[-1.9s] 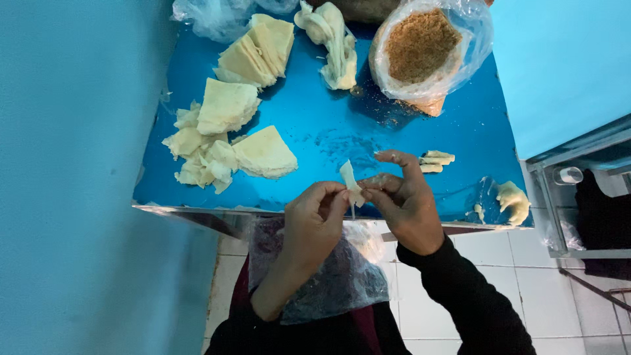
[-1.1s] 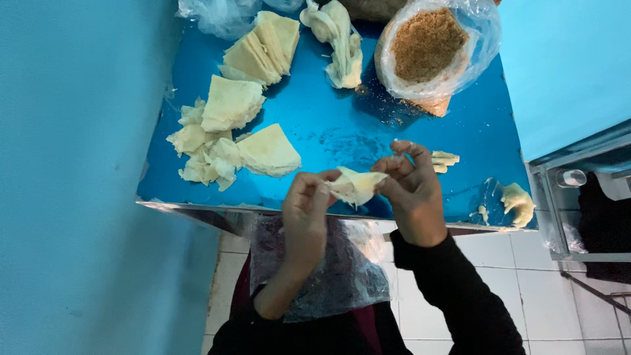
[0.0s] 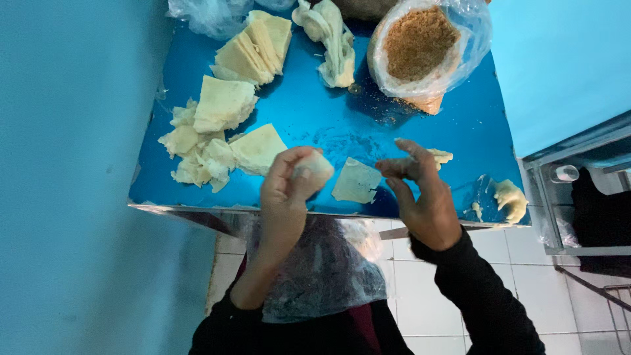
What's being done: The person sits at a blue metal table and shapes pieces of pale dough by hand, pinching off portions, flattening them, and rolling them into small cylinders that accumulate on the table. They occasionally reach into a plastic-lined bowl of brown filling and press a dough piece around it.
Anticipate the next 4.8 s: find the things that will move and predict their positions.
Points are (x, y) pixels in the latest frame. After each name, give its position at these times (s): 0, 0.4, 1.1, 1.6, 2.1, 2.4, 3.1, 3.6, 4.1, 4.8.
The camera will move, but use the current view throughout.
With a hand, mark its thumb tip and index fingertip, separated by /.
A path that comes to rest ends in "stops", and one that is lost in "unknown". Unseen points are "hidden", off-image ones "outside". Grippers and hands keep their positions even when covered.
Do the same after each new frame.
thin pale dough wrapper: (313, 173) (332, 175) (294, 138) stops
left hand: (309, 168)/(310, 150) (326, 170)/(323, 145) (295, 159)/(305, 135) (343, 202)/(340, 195) (333, 188)/(324, 185) (332, 196)/(325, 192) (333, 192)/(325, 191) (336, 204)/(347, 191) (343, 189)/(347, 184) (344, 184)/(341, 182)
right hand: (389, 182)/(399, 143) (354, 176)/(371, 128) (434, 129)/(429, 99) (412, 52)/(419, 24) (426, 26)/outside (374, 152)/(377, 129) (375, 189)/(368, 170) (380, 188)/(375, 153) (361, 207)/(358, 155) (356, 188)/(358, 148)

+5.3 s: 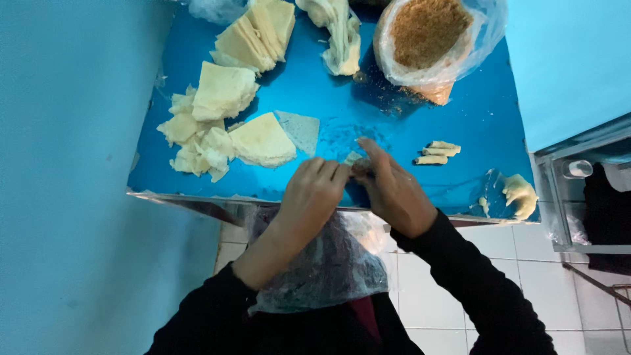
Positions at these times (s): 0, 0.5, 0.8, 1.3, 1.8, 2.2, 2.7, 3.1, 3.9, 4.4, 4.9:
thin pale dough wrapper: (352, 166) (353, 170) (351, 166) (412, 141) (416, 125) stops
thin pale dough wrapper: (301, 130) (301, 130) (301, 130) (301, 130) (327, 150) (349, 174) (346, 173) (339, 164) (344, 173) (352, 175) (348, 177)
left hand: (337, 179)/(340, 171) (338, 189)/(342, 178) (356, 187)/(344, 148) (257, 151)/(247, 138) (291, 159)/(282, 134) (344, 179)/(340, 186) (358, 188)/(358, 177) (339, 166)/(345, 161) (339, 169)/(351, 165) (338, 195)/(344, 169) (341, 220)/(345, 192)
right hand: (361, 181)/(361, 143) (369, 182)/(366, 143) (376, 194)/(361, 153) (413, 141)/(417, 102) (339, 137)/(334, 98) (360, 185)/(357, 131) (359, 177)/(357, 118) (359, 166)/(376, 116) (365, 176)/(383, 117) (402, 176)/(385, 140) (426, 187)/(399, 156)

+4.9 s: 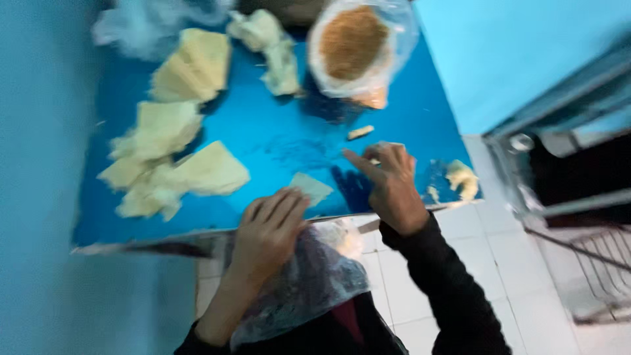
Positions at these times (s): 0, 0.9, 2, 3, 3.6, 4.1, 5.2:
small torn dough scrap: hidden hidden (165, 160) (253, 156) (303, 184) (315, 182) (306, 184)
left hand: (306, 226)/(305, 198) (304, 219)/(305, 196) (143, 165)/(146, 162) (195, 147)/(189, 133) (289, 184)/(288, 186) (200, 166)/(195, 167) (287, 182)/(285, 181)
right hand: (378, 180)/(347, 157) (340, 175)/(302, 169) (313, 154)/(289, 147) (258, 150)/(226, 112) (314, 179)/(300, 136) (318, 176)/(305, 129) (318, 184)/(311, 134)

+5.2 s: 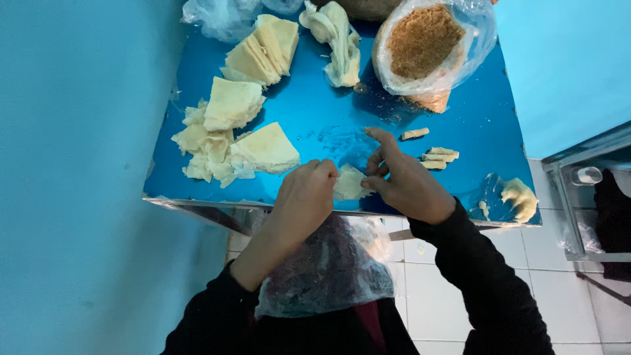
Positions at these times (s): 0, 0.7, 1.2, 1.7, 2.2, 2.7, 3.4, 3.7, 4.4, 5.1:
left hand: (334, 178)/(332, 176) (329, 193)/(328, 181) (323, 191)/(328, 183) (324, 199)/(337, 189) (321, 205)/(338, 188) (321, 190)/(320, 182) (328, 189)/(321, 188) (329, 190)/(321, 190) (334, 192)/(339, 186) (336, 181)/(339, 180)
right hand: (365, 185)/(367, 133) (368, 185)/(362, 148) (366, 188)/(358, 144) (364, 198)/(360, 148) (421, 57)/(420, 32) (399, 65)/(413, 14) (344, 184)/(347, 164) (358, 188)/(351, 165) (377, 190)/(374, 155) (357, 180)/(349, 136)

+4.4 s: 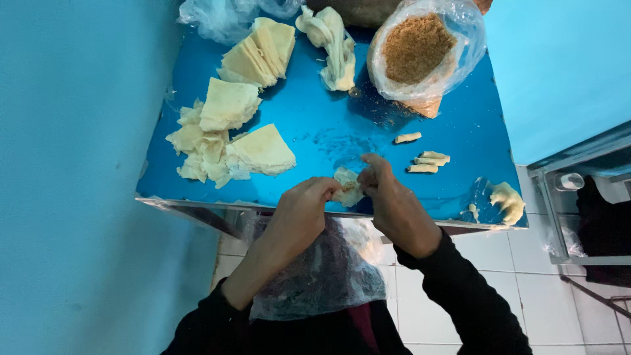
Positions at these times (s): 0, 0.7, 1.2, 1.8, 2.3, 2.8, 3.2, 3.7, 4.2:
thin pale dough wrapper: (347, 187) (346, 183) (346, 177) (345, 174) (344, 185) (340, 176) (342, 176) (337, 195) (336, 189)
left hand: (328, 194)/(334, 188) (329, 184)/(333, 183) (334, 196)/(336, 190) (331, 189)/(334, 180) (325, 213)/(330, 195) (328, 190)/(311, 150) (287, 180)/(279, 154) (332, 186)/(338, 171) (332, 200)/(330, 180)
right hand: (370, 193)/(368, 158) (350, 183)/(344, 139) (353, 190)/(351, 159) (353, 184)/(350, 154) (365, 199)/(358, 172) (353, 184)/(349, 148) (355, 184)/(355, 141) (353, 180)/(346, 150) (356, 186)/(355, 145)

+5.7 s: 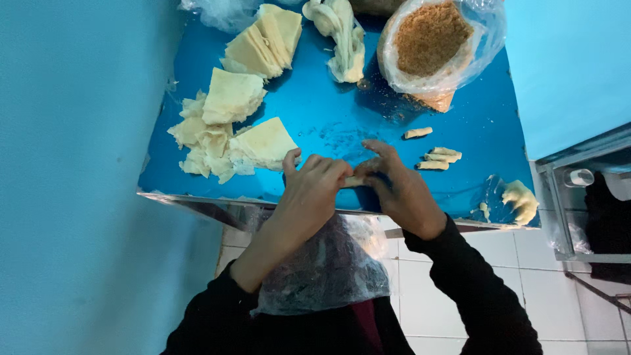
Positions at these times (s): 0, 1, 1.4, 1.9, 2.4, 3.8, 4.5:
thin pale dough wrapper: (352, 181) (355, 177) (356, 174) (355, 175) (354, 176) (355, 189) (409, 137)
left hand: (339, 177)/(346, 175) (337, 178)/(344, 179) (335, 178)/(346, 177) (340, 180)/(346, 180) (346, 170)/(348, 171) (346, 211)/(340, 184) (302, 183)/(290, 154)
right hand: (366, 181)/(365, 143) (362, 166)/(368, 132) (377, 156)/(380, 124) (364, 190)/(371, 163) (364, 176)/(370, 134) (378, 211)/(368, 181) (426, 143)/(419, 106)

